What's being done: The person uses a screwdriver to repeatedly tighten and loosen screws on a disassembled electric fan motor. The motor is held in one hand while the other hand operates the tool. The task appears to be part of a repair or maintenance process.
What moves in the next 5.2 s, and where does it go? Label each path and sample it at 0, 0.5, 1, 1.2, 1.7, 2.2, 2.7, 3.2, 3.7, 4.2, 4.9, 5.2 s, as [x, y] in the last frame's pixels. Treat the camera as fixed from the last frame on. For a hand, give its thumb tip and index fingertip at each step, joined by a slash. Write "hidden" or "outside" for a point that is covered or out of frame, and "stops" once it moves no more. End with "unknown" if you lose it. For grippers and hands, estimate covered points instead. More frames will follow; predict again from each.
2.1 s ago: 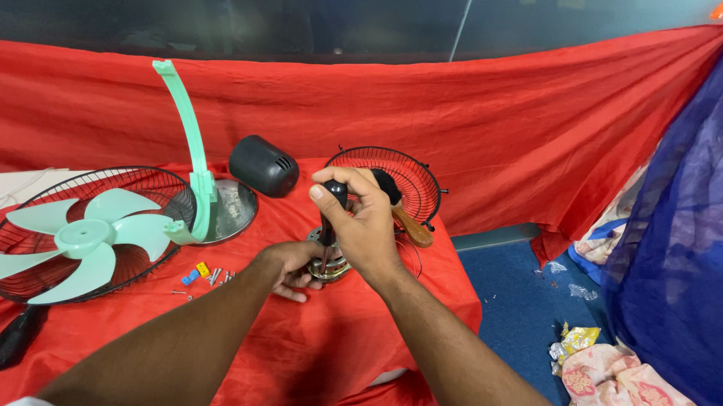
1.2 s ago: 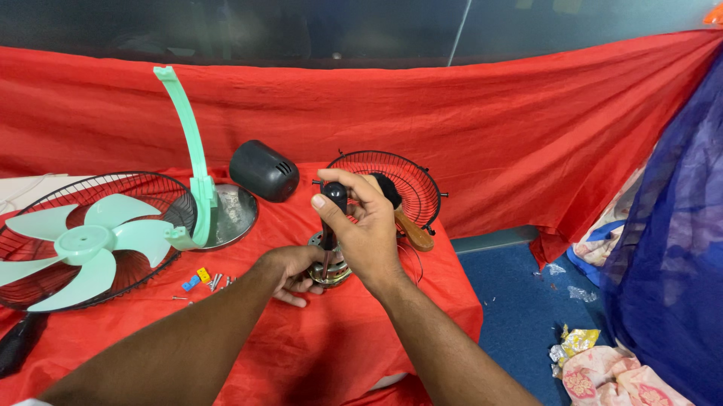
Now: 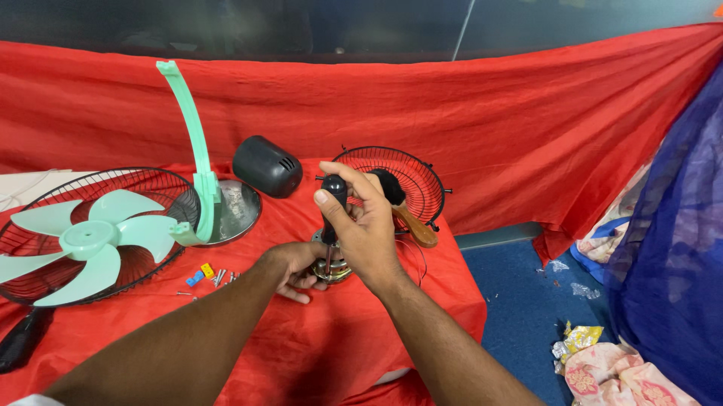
right hand: [320, 197]/[323, 167] [318, 194]/[323, 168] [334, 189]/[325, 168] [320, 196]/[324, 172] [332, 189]/[325, 166] [341, 187]/[326, 168] [340, 186]/[323, 171] [328, 190]/[321, 180] [339, 187]/[319, 179] [332, 192]/[319, 176] [344, 190]/[325, 176] [327, 198]/[322, 185]

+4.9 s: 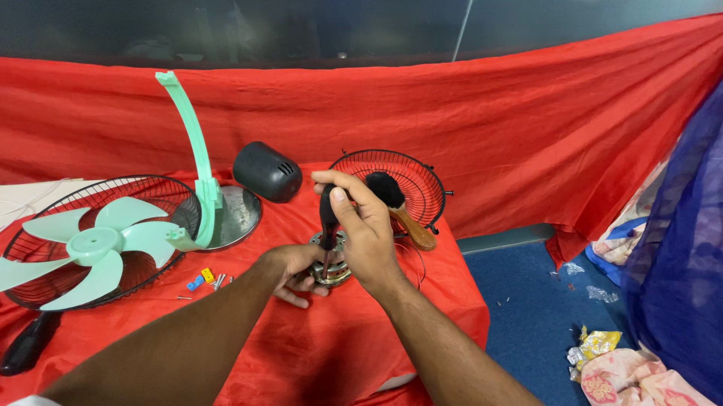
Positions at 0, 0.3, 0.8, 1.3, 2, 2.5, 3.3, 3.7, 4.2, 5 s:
black-handled screwdriver: [329, 223] [329, 229] [328, 229] [325, 224] [320, 223] [314, 220] stops
long thin screw: hidden hidden hidden hidden hidden [261, 269] [314, 267] [278, 285] [243, 297] [166, 321]
left hand: [341, 255]/[331, 276] [341, 254]/[331, 277] [339, 252]/[331, 274] [343, 251]/[330, 275] [341, 254]/[329, 273] [343, 253]/[329, 272] [340, 251]/[325, 273] [328, 255]/[297, 253] [329, 259]/[336, 253] [320, 267]/[335, 256]
right hand: [334, 192]/[316, 179] [319, 201]/[314, 189] [319, 204]/[315, 191] [332, 193]/[314, 181] [324, 190]/[316, 182] [327, 186]/[311, 174] [312, 189]/[306, 173] [308, 197]/[310, 169] [339, 186]/[325, 168] [314, 200]/[320, 166]

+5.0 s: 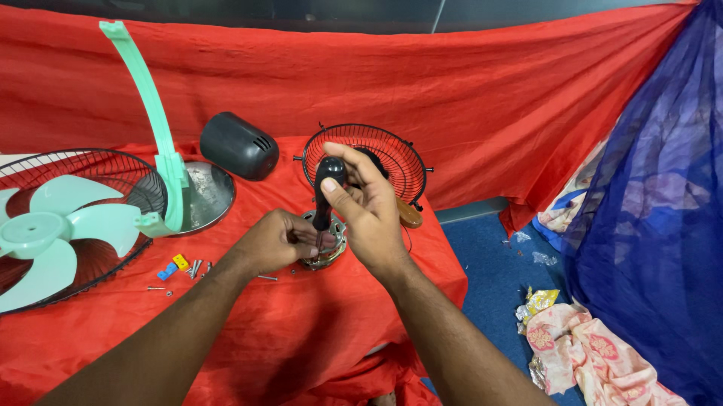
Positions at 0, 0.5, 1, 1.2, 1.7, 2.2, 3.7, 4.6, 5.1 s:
left hand: [314, 253]/[329, 241] [322, 253]/[325, 244] [324, 283]/[303, 204] [330, 277]/[308, 207] [326, 279]/[311, 209] [321, 274]/[311, 208] stops
right hand: [324, 184]/[327, 146] [316, 184]/[324, 149] [313, 183]/[322, 140] [312, 184]/[317, 147] [312, 186]/[316, 157] [314, 185]/[312, 157] [316, 175]/[317, 152] [329, 174]/[318, 146] [319, 175]/[317, 154]

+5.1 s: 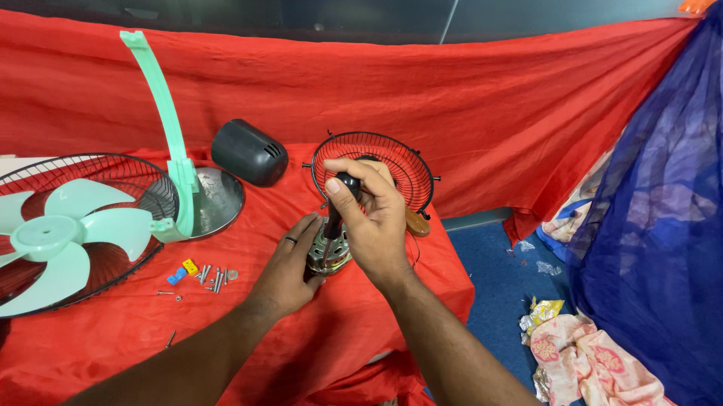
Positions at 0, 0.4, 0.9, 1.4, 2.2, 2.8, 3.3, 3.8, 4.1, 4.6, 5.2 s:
black-handled screwdriver: [336, 215] [334, 216] [334, 216] [323, 222] [317, 216] [311, 218] [310, 217] [307, 221] [311, 221] [320, 224] [320, 222]
left hand: [323, 278]/[317, 218] [321, 276]/[320, 214] [332, 279]/[325, 214] [324, 267]/[315, 217] [325, 287]/[317, 226] [314, 288]/[321, 228] [314, 291]/[321, 225] [324, 291]/[321, 223] stops
right hand: [330, 185]/[329, 165] [343, 183]/[331, 167] [343, 182]/[330, 173] [319, 189]/[312, 178] [329, 177]/[300, 167] [322, 181]/[291, 173] [328, 174]/[299, 169] [307, 187]/[290, 181] [325, 181]/[301, 179] [310, 194]/[308, 179] [313, 186]/[306, 174]

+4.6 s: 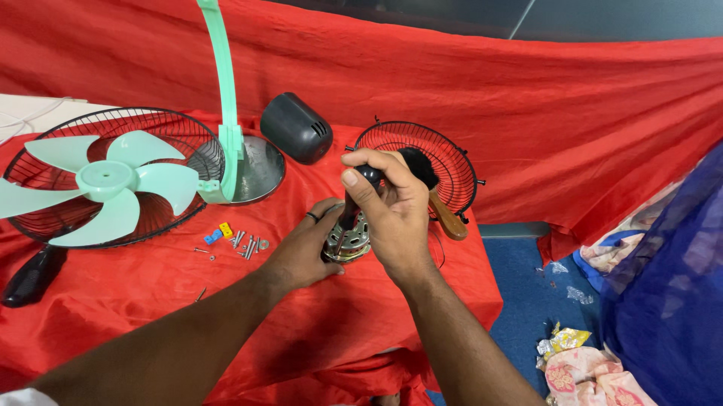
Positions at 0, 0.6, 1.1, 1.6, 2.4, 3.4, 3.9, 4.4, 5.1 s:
right hand: [347, 176]/[347, 160] [351, 168]/[346, 155] [365, 167]/[355, 145] [371, 166]/[354, 144] [354, 168]/[355, 155] [362, 174]/[360, 147] [343, 169]/[349, 145] [345, 169]/[349, 148] [341, 181]/[338, 170]

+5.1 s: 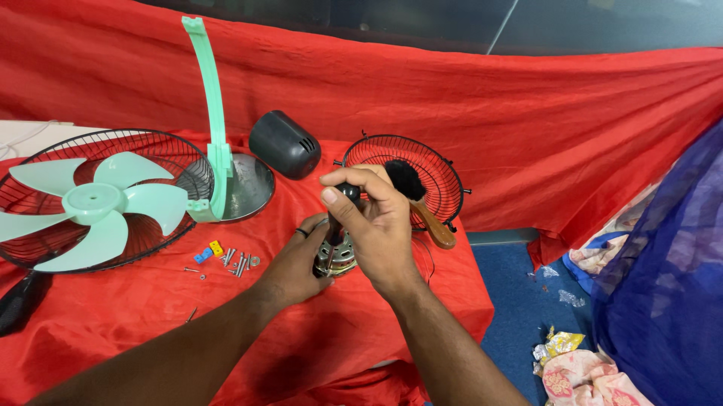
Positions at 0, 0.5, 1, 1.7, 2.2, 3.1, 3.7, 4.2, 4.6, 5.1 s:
right hand: [329, 194]/[326, 183] [337, 195]/[338, 184] [359, 184]/[340, 180] [351, 183]/[337, 182] [336, 186]/[325, 173] [344, 187]/[338, 169] [360, 180]/[336, 169] [336, 192]/[334, 174] [346, 184]/[338, 173] [365, 174]/[339, 166]

